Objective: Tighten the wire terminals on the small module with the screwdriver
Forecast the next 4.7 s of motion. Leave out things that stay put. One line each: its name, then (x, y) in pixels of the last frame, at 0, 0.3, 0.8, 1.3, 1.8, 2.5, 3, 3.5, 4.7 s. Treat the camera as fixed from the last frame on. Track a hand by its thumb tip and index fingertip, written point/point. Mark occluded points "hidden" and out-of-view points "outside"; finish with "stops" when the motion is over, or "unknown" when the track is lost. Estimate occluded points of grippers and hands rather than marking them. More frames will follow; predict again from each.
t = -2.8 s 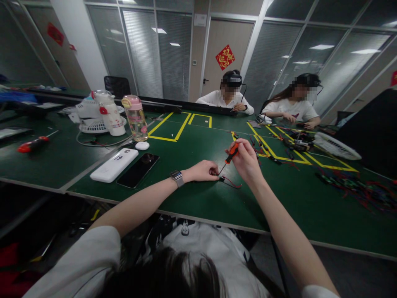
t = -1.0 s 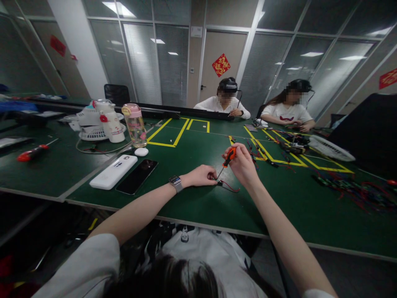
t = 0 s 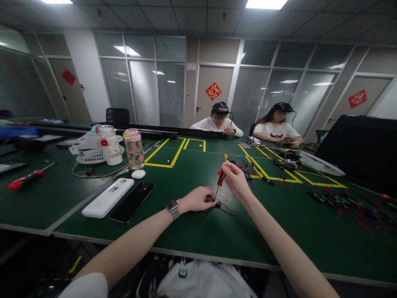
left hand: (215, 205)/(212, 203) (215, 205)/(211, 203) (214, 205)/(211, 203) (215, 205)/(213, 203) (215, 205)/(213, 203) (215, 205)/(213, 203) (214, 205)/(214, 203) (215, 205)/(214, 202) (186, 183)/(183, 177)

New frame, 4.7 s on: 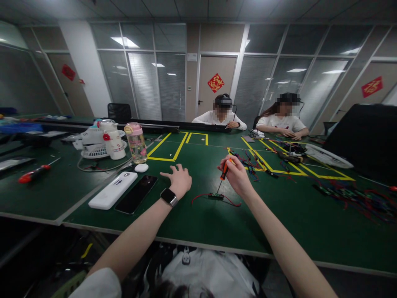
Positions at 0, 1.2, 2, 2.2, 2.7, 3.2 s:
left hand: (189, 176)/(186, 171) (207, 183)/(210, 184) (219, 199)/(217, 196) stops

